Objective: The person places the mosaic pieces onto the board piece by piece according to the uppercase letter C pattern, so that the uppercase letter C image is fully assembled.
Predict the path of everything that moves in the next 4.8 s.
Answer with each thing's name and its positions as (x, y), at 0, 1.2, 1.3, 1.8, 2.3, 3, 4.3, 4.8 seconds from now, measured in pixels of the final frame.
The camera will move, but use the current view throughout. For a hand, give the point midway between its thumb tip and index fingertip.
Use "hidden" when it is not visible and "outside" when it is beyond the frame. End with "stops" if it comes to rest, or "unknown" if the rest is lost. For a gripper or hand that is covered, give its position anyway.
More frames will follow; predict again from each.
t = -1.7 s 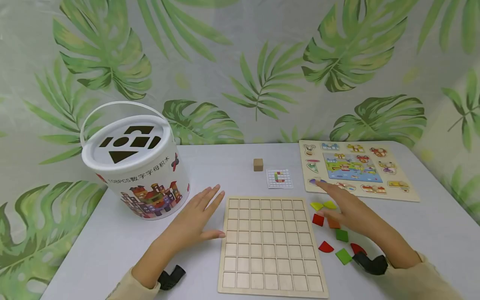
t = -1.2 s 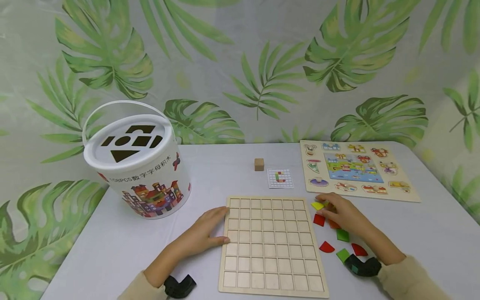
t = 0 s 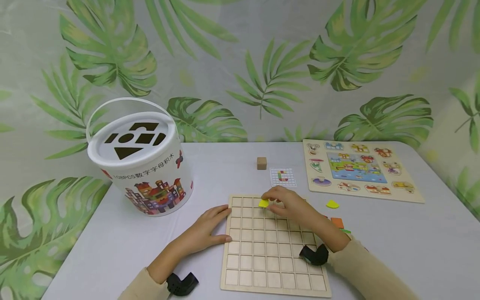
yellow quarter-circle tile: (264, 203) (259, 213) stops
red square tile: (321, 219) (321, 219) (321, 219) (321, 219) (322, 219) (296, 202) (269, 213) (270, 213)
right hand: (267, 203) (269, 205) (276, 202) (314, 212) (323, 219) (299, 203) (273, 213) (298, 201)

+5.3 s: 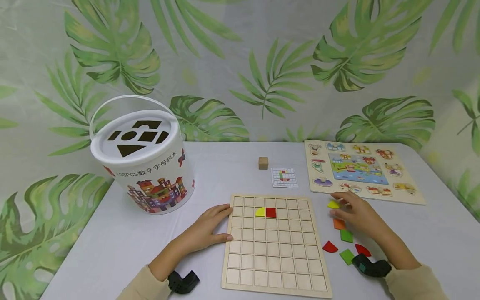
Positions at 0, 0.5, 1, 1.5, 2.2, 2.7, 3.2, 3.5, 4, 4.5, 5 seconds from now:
yellow quarter-circle tile: (334, 204) (334, 204) (317, 202) (286, 208) (281, 214) stops
green square tile: (347, 236) (347, 236) (347, 236) (347, 236) (347, 236) (347, 236) (347, 236) (347, 236) (345, 238) (319, 219) (271, 216)
right hand: (331, 202) (331, 204) (315, 201) (287, 205) (283, 212) (295, 206) (334, 221) (344, 233) (346, 237) (320, 220) (274, 216)

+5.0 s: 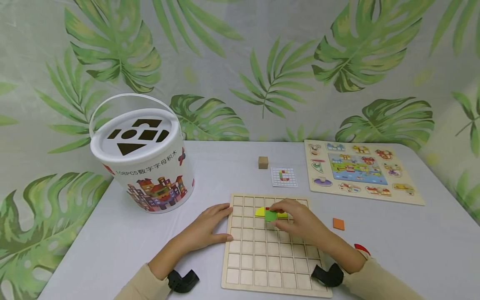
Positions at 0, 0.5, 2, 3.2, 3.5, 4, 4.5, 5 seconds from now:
green square tile: (271, 216) (260, 222) stops
green square tile: (346, 255) (346, 255) (346, 255) (307, 221) (273, 224) (262, 233) stops
right hand: (274, 216) (262, 222) (344, 249) (308, 223) (275, 225) (263, 233) (262, 235) (280, 228)

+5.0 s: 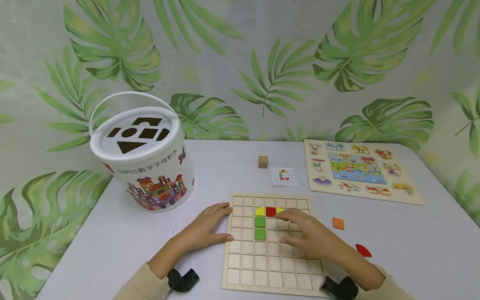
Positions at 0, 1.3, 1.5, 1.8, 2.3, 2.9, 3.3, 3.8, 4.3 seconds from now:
red quarter-circle tile: hidden (329, 244) (318, 240) (290, 243) (264, 246) stops
right hand: (280, 227) (328, 245) (318, 241) (291, 245) (263, 247) (262, 247) (264, 246) (304, 224) (336, 222)

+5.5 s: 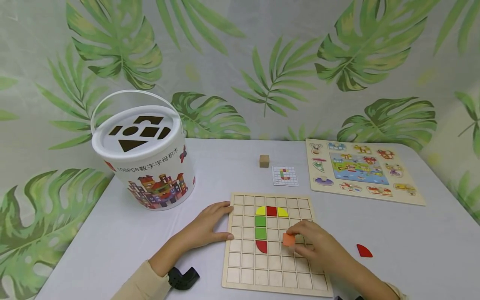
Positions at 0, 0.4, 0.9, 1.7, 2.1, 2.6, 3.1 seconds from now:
orange square tile: (289, 240) (277, 248) stops
red quarter-circle tile: (364, 251) (364, 251) (364, 251) (364, 251) (364, 251) (354, 252) (344, 251)
right hand: (291, 240) (278, 248) (275, 246) (333, 235) (353, 245) (353, 252) (344, 250)

